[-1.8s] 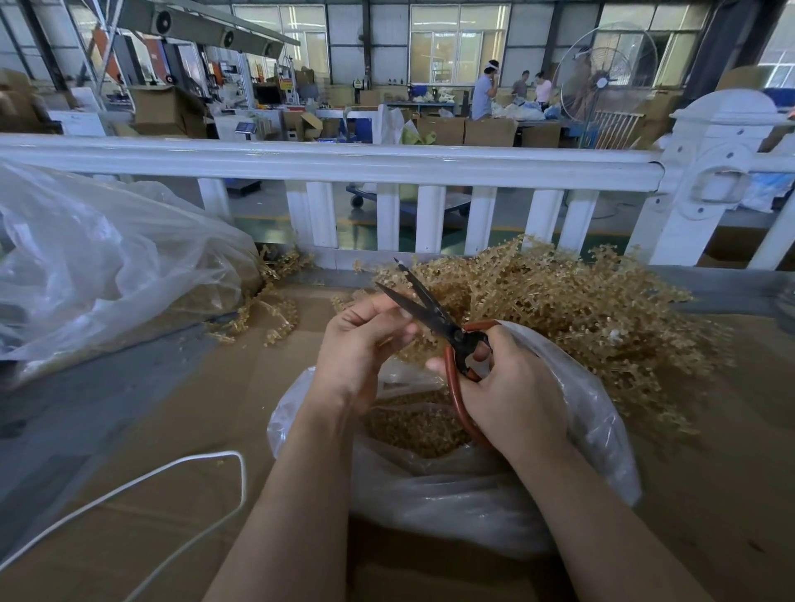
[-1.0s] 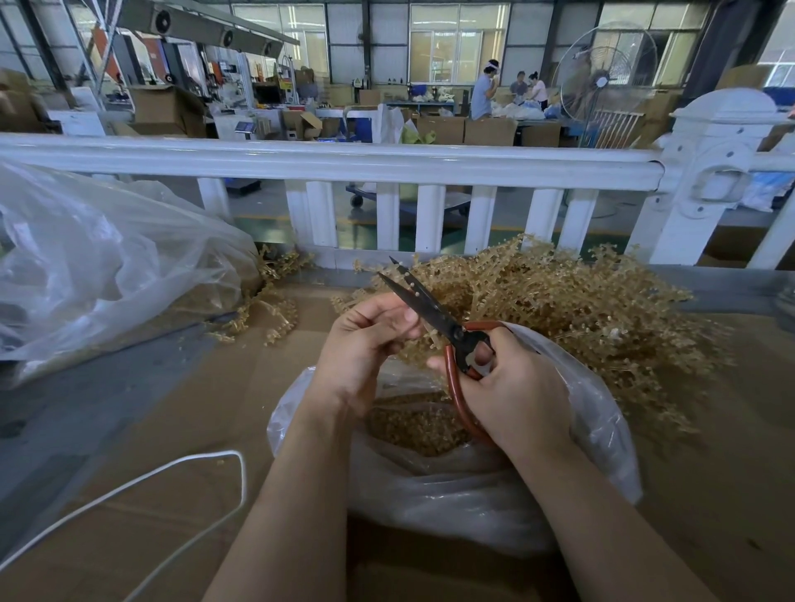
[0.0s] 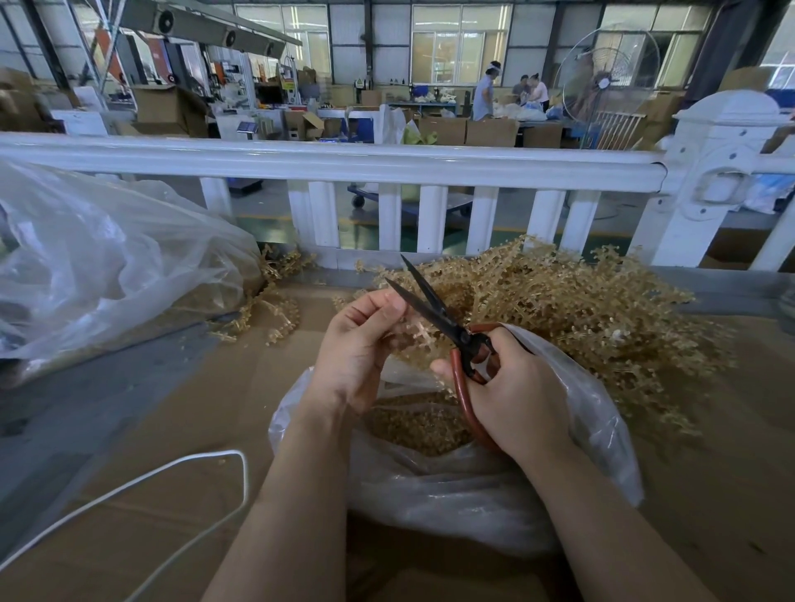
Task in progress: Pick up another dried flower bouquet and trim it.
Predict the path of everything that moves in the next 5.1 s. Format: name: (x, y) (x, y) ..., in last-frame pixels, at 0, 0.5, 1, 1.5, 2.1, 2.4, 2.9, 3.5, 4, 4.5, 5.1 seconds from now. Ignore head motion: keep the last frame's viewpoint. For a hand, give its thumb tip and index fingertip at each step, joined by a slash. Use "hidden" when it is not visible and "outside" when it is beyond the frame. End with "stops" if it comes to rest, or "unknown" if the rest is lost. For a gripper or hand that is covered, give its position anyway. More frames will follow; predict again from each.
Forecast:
red-handled scissors: (463, 339) (460, 339) (457, 339) (456, 340) (456, 339) (455, 338) (458, 337) (457, 336) (470, 330) (476, 326) (506, 319)
golden dried flower sprig: (420, 333) (420, 333) (421, 334) (422, 336) (425, 339) (426, 339) (429, 343) (429, 343) (426, 340) (434, 346) (450, 346)
left hand: (408, 306)/(412, 306) (410, 319)/(415, 317) (412, 319)/(414, 318) (414, 322)/(414, 315) (422, 329)/(427, 320) (421, 328)/(423, 319) (429, 333)/(429, 325) (425, 331)/(426, 329) (408, 312)/(412, 310) (420, 321)/(419, 322) (435, 334)/(440, 331)
right hand: (435, 364)/(471, 362) (429, 365)/(470, 358) (430, 365)/(481, 370) (429, 367)/(476, 372) (434, 360)/(477, 369) (432, 362)/(478, 372) (427, 362)/(474, 362) (435, 357)/(481, 363) (440, 349)/(462, 366) (452, 347)/(451, 357) (475, 325)/(473, 341)

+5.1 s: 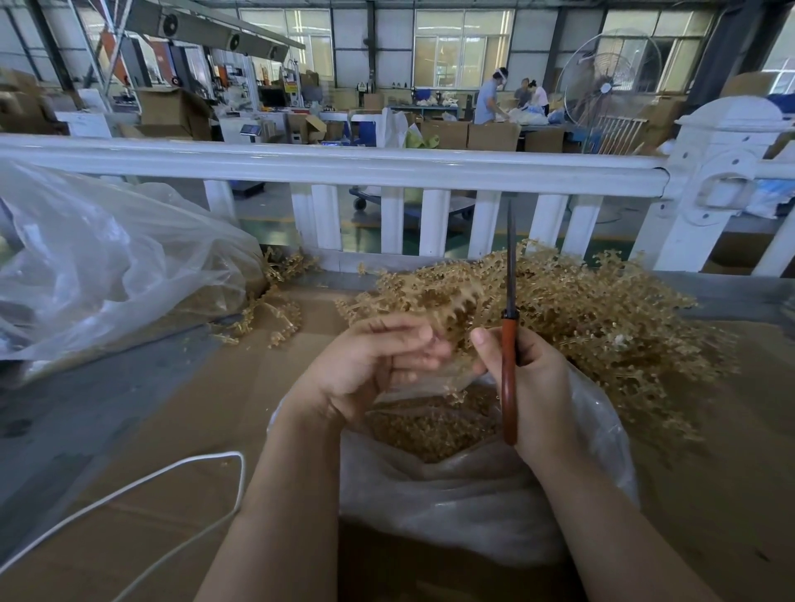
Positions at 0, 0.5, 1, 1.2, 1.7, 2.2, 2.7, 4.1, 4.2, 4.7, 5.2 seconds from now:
red-handled scissors: (511, 323) (493, 326) (487, 328) (482, 329) (462, 339) stops
golden dried flower sprig: (455, 350) (358, 251) (334, 240) (366, 264) (388, 279) (394, 280) (401, 279) stops
left hand: (440, 338)/(445, 334) (374, 272)/(379, 255) (362, 267)/(355, 243) (391, 287)/(381, 268) (414, 307)/(408, 295) (411, 311)/(414, 300) (420, 313)/(423, 308) (427, 314)/(433, 308) (427, 315)/(435, 307) (417, 300)/(425, 301) (412, 299)/(423, 302)
right hand: (481, 328)/(477, 345) (463, 338)/(473, 357) (461, 342)/(471, 358) (456, 347)/(469, 359) (430, 363)/(466, 362) (434, 359)/(480, 356) (432, 360)/(480, 362) (433, 360)/(480, 373) (433, 360)/(480, 374) (437, 356)/(482, 375) (433, 359)/(479, 368)

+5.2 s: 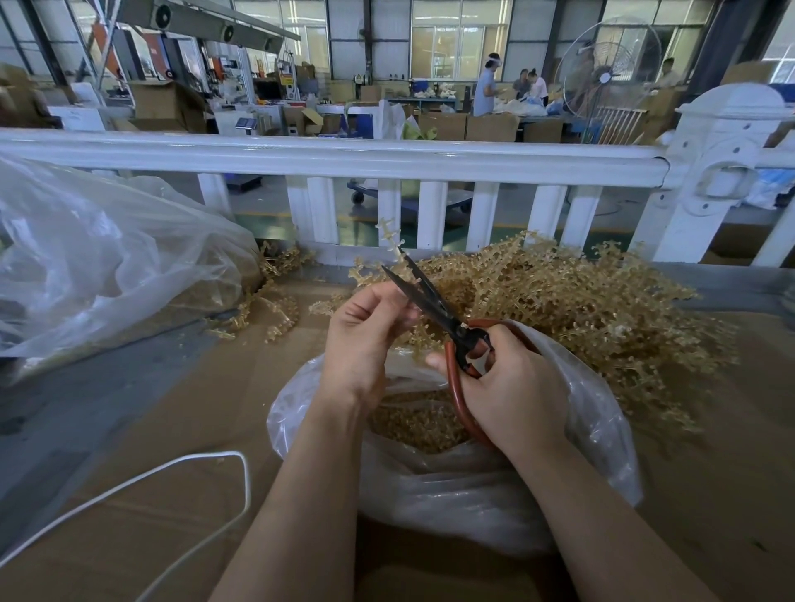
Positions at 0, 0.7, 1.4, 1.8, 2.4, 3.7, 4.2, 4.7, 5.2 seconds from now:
golden dried flower sprig: (396, 273) (405, 279) (406, 281) (403, 282) (400, 281) (432, 317) (404, 310) (431, 324) (411, 315)
left hand: (407, 292)/(418, 295) (420, 296)/(432, 299) (425, 298)/(437, 299) (423, 298)/(433, 307) (416, 298)/(425, 305) (429, 320)/(427, 332) (391, 284)/(387, 279) (434, 308)/(437, 315) (409, 295)/(422, 304)
right hand: (429, 353)/(476, 361) (428, 354)/(472, 340) (428, 353)/(473, 354) (427, 356)/(469, 353) (423, 357)/(473, 360) (451, 338)/(453, 347) (448, 343)/(453, 353) (448, 343)/(453, 352) (425, 358)/(461, 346)

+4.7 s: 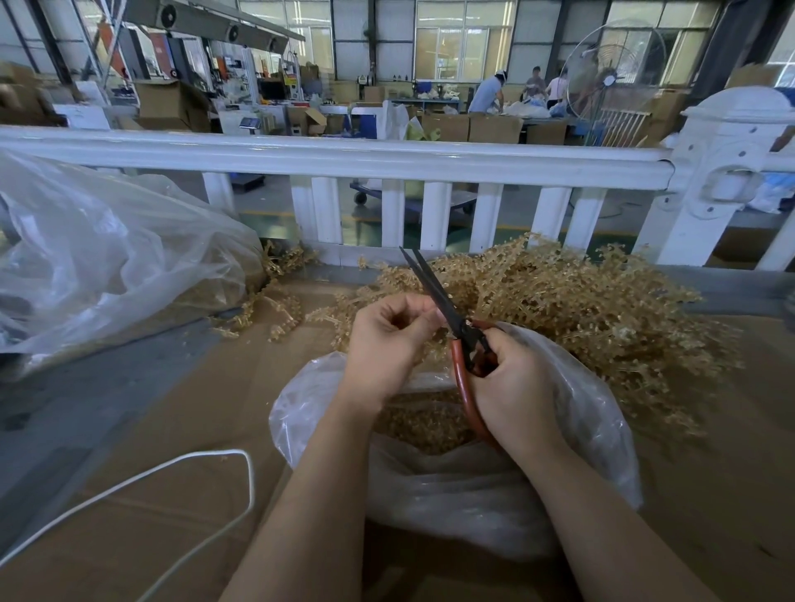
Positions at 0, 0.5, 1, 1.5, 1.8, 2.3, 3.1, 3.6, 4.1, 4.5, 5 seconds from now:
golden dried flower sprig: (437, 325) (417, 316) (417, 319) (417, 319) (418, 320) (418, 316) (421, 317) (420, 318) (424, 324) stops
left hand: (440, 309)/(444, 316) (415, 296)/(428, 304) (419, 307)/(433, 310) (419, 303)/(435, 307) (419, 309)/(429, 311) (410, 297)/(424, 292) (415, 303)/(426, 307) (414, 301)/(426, 304) (422, 315)/(435, 310) (422, 316)/(434, 312) (415, 302)/(424, 307)
right hand: (454, 344)/(458, 353) (431, 359)/(466, 347) (431, 358)/(471, 356) (437, 356)/(482, 365) (437, 356)/(479, 364) (436, 355)/(482, 368) (436, 358)/(479, 363) (433, 356)/(485, 369) (434, 361)/(474, 357) (431, 359)/(469, 359) (432, 357)/(466, 363)

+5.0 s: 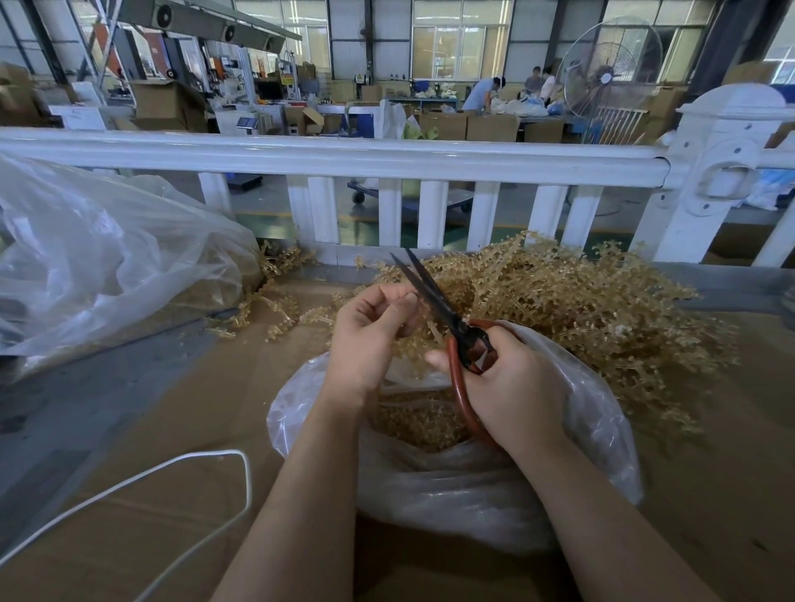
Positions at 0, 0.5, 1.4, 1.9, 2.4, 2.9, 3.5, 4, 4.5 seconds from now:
red-handled scissors: (461, 330) (476, 325) (492, 317) (498, 315) (496, 314) (449, 341) (463, 330) stops
golden dried flower sprig: (421, 323) (439, 325) (445, 330) (451, 336) (445, 306) (420, 291) (418, 278) stops
left hand: (411, 300)/(420, 305) (430, 311)/(437, 304) (419, 329)/(411, 327) (439, 319)/(440, 362) (431, 310)/(434, 321) (403, 303)/(404, 310) (416, 303)/(409, 282) (410, 297)/(405, 278) (411, 296)/(406, 277)
right hand: (428, 355)/(463, 360) (451, 342)/(456, 356) (462, 332)/(462, 339) (468, 328)/(467, 334) (468, 325)/(471, 348) (437, 352)/(449, 353) (446, 345)/(466, 352) (429, 357)/(466, 347) (431, 354)/(466, 350)

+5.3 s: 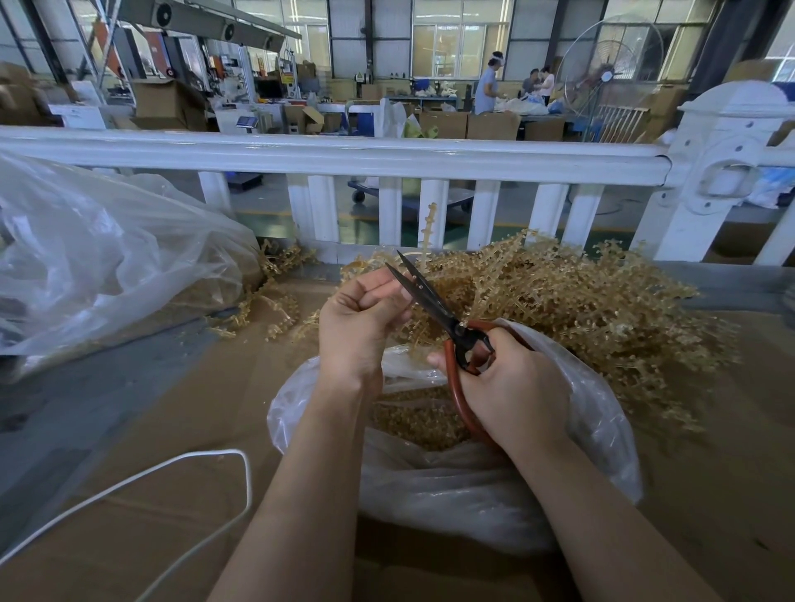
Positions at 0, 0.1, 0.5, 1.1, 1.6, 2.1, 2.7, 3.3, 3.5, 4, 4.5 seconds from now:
golden dried flower sprig: (412, 272) (412, 271) (418, 274) (419, 275) (421, 276) stops
left hand: (406, 296)/(400, 278) (408, 295)/(401, 278) (417, 301)/(410, 283) (414, 299)/(408, 284) (416, 299)/(408, 283) (414, 298)/(409, 280) (416, 302)/(411, 282) (422, 308)/(429, 298) (422, 309)/(433, 300) (419, 303)/(427, 293) (413, 302)/(424, 291)

